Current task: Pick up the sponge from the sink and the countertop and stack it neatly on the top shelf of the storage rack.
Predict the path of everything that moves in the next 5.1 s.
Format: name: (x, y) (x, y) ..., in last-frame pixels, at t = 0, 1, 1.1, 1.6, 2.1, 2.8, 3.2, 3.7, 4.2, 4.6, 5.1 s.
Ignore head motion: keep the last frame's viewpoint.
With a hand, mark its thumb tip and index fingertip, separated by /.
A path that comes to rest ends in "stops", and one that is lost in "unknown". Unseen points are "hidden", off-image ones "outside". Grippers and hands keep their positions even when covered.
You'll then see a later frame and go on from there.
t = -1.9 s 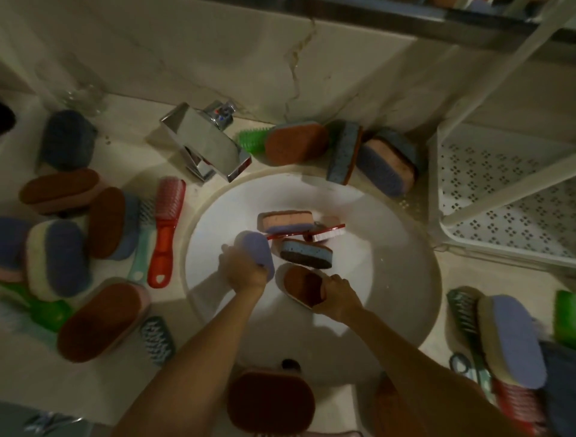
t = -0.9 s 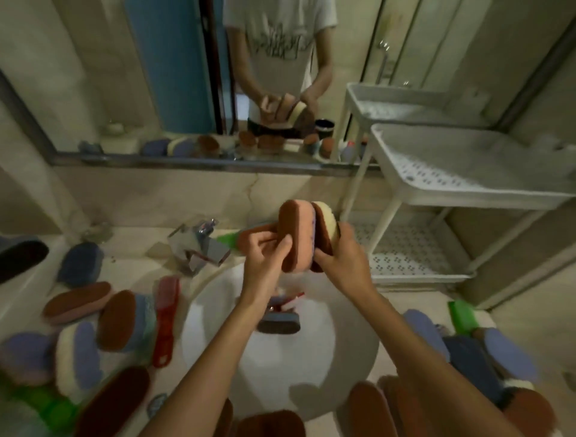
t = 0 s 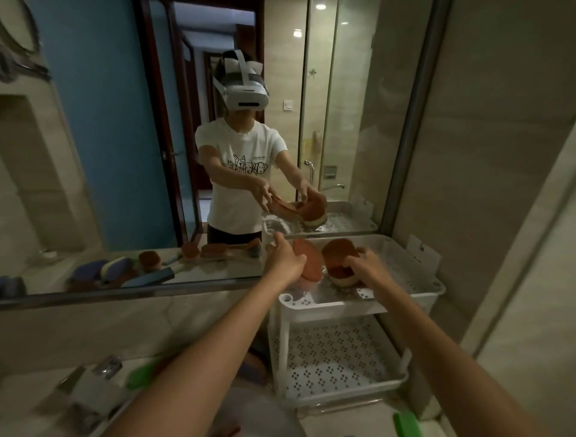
pink sponge with brown and purple faces: (306, 262) (296, 265) (295, 264) (295, 260) (294, 260) (296, 267) stops
yellow sponge with brown and purple faces: (341, 262) (337, 265) (337, 264) (338, 263) (323, 259) stops
pink sponge with brown and purple faces: outside outside outside outside outside outside outside outside outside outside (181, 420)
left hand: (302, 253)/(280, 229) (313, 274)/(303, 255) (312, 274)/(306, 253) (303, 271)/(306, 247) (311, 268)/(301, 248) (279, 263)/(283, 241) (171, 384)/(182, 376) outside outside outside (132, 433)/(148, 426)
right hand: (342, 261)/(351, 251) (335, 267)/(342, 248) (335, 267)/(342, 248) (336, 265)/(344, 248) (319, 265)/(323, 247) (316, 256)/(315, 243) (196, 376)/(189, 366) outside outside outside/(184, 419) outside/(191, 419)

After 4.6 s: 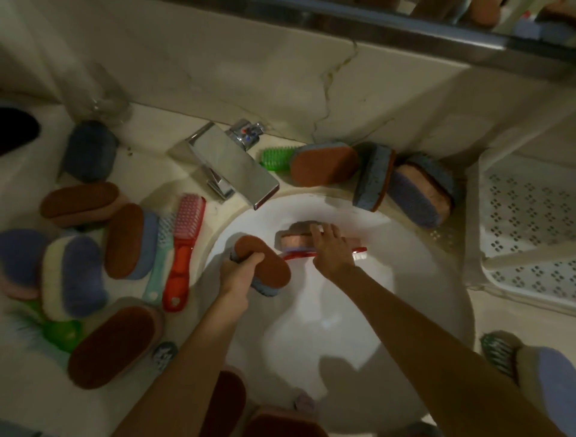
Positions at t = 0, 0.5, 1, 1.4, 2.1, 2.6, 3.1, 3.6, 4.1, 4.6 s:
light blue sponge with brown face: (261, 265) (299, 258) outside hidden outside outside outside outside outside outside
pink sponge with brown and purple faces: (301, 241) (334, 234) outside hidden outside outside outside stops
left hand: (261, 251)/(241, 253) (287, 235)/(299, 228) (549, 7)/outside unknown
right hand: (313, 248)/(315, 219) (324, 262)/(351, 242) unknown

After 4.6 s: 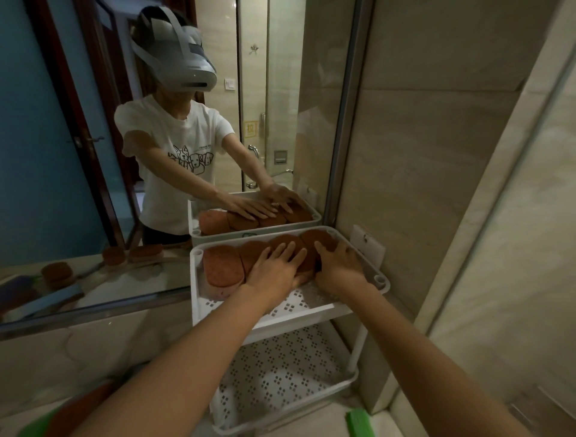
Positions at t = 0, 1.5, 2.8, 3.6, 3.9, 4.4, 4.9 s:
pink sponge with brown face: hidden outside (152, 376) (187, 290) (251, 264) (320, 285) (333, 286)
dark gray sponge with brown face: hidden outside (216, 358) (231, 340) (231, 340) (271, 306) (259, 303)
left hand: (305, 273)/(305, 243) outside (160, 321)/(154, 327) (154, 268)/(166, 270) (249, 255)/(236, 253) (268, 305)/(261, 295) (267, 316)/(255, 289)
right hand: (311, 269)/(316, 236) outside (215, 358)/(238, 285) (246, 309)/(229, 281) (252, 293)/(272, 258) (338, 286)/(326, 275) (325, 341)/(307, 307)

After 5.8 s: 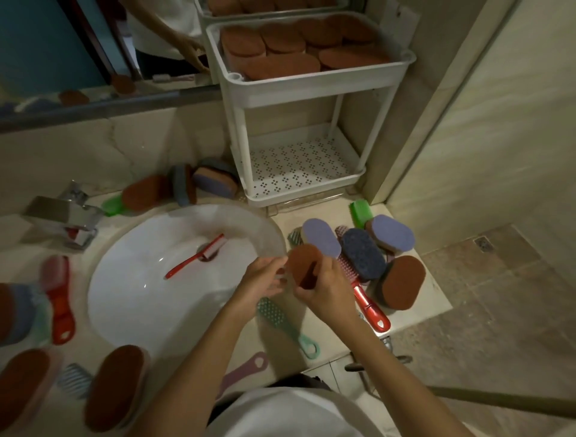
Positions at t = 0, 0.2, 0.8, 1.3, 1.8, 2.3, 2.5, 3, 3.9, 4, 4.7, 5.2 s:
pink sponge with brown face: (304, 266) (280, 260) (259, 239) (253, 98) (237, 5) (246, 32) (248, 33) (245, 33) (248, 34) (248, 32) (243, 20) (243, 20)
yellow sponge with brown and purple faces: (320, 237) (320, 237) (303, 207) (303, 87) (305, 3) (287, 21) (287, 21) (282, 24) (279, 26) (279, 25) (285, 14) (285, 14)
dark blue-gray sponge with brown face: (363, 253) (363, 253) (363, 253) (363, 253) hidden hidden hidden hidden hidden hidden (361, 238) (360, 226)
left hand: (285, 260)/(285, 263) (275, 250)/(270, 248) (247, 221)/(247, 221) (234, 63)/(254, 64) outside outside/(224, 17) outside/(223, 22) (243, 0)/outside (245, 3)/(233, 8) outside/(232, 3) (306, 224)/(311, 220) (310, 242)/(314, 240)
right hand: (296, 289)/(317, 272) (288, 261)/(298, 264) (294, 217)/(316, 208) (295, 96)/(294, 88) outside/(307, 2) outside/(304, 8) outside/(304, 6) outside/(298, 7) (281, 9)/(276, 6) (280, 5)/(276, 8) (356, 258)/(364, 243) (350, 246)/(367, 234)

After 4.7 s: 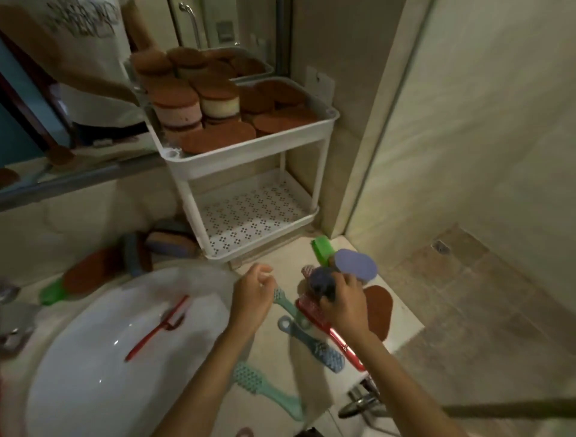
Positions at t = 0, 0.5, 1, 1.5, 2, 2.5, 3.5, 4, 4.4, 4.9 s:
dark blue-gray sponge with brown face: (323, 283) (319, 272) (289, 287) (301, 281) (254, 107) (198, 43) (199, 58) (263, 38) (280, 64) (277, 75)
dark gray sponge with brown face: (377, 311) (377, 311) (381, 306) (377, 284) (315, 118) (266, 51) (244, 75) (249, 85) stops
left hand: (268, 277)/(274, 271) (276, 292)/(280, 290) (291, 277)/(282, 271) (305, 267)/(292, 260) (252, 79)/(230, 78) (180, 12)/(189, 29) (179, 28)/(193, 38) (234, 29)/(230, 33) (243, 88)/(236, 67) (245, 87)/(237, 70)
right hand: (325, 298)/(330, 281) (317, 288)/(331, 273) (353, 289)/(364, 281) (362, 300)/(395, 281) (296, 144)/(326, 122) (259, 54)/(269, 32) (236, 73)/(234, 76) (261, 44)/(267, 17) (275, 65)/(272, 47) (273, 66)/(267, 60)

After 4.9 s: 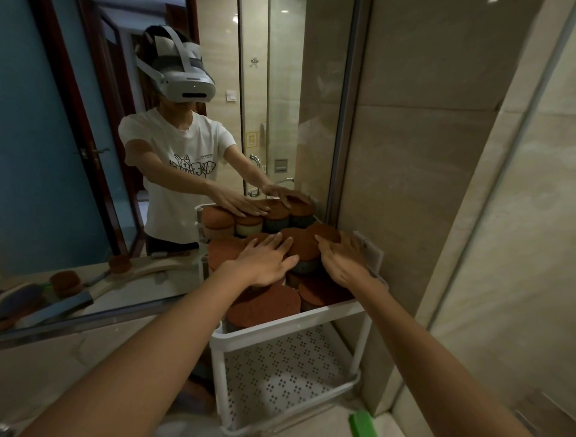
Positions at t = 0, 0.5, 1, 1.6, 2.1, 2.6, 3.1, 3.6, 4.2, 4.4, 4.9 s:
pink sponge with brown and purple faces: outside outside outside outside outside outside outside (335, 278) (333, 283) stops
pink sponge with brown face: hidden hidden hidden outside outside outside (112, 412) (262, 271) (273, 281) (273, 282) (276, 284)
left hand: (297, 256)/(291, 235) (295, 234)/(297, 229) outside outside outside outside outside/(74, 386) (268, 305)/(250, 248) (283, 305)/(271, 253) (283, 304)/(271, 253) (285, 306)/(278, 255)
right hand: (324, 239)/(319, 229) (319, 265)/(318, 239) outside outside/(361, 432) outside outside outside/(207, 403) (328, 288)/(335, 250) (337, 293)/(325, 250) (338, 292)/(320, 253) (335, 287)/(321, 254)

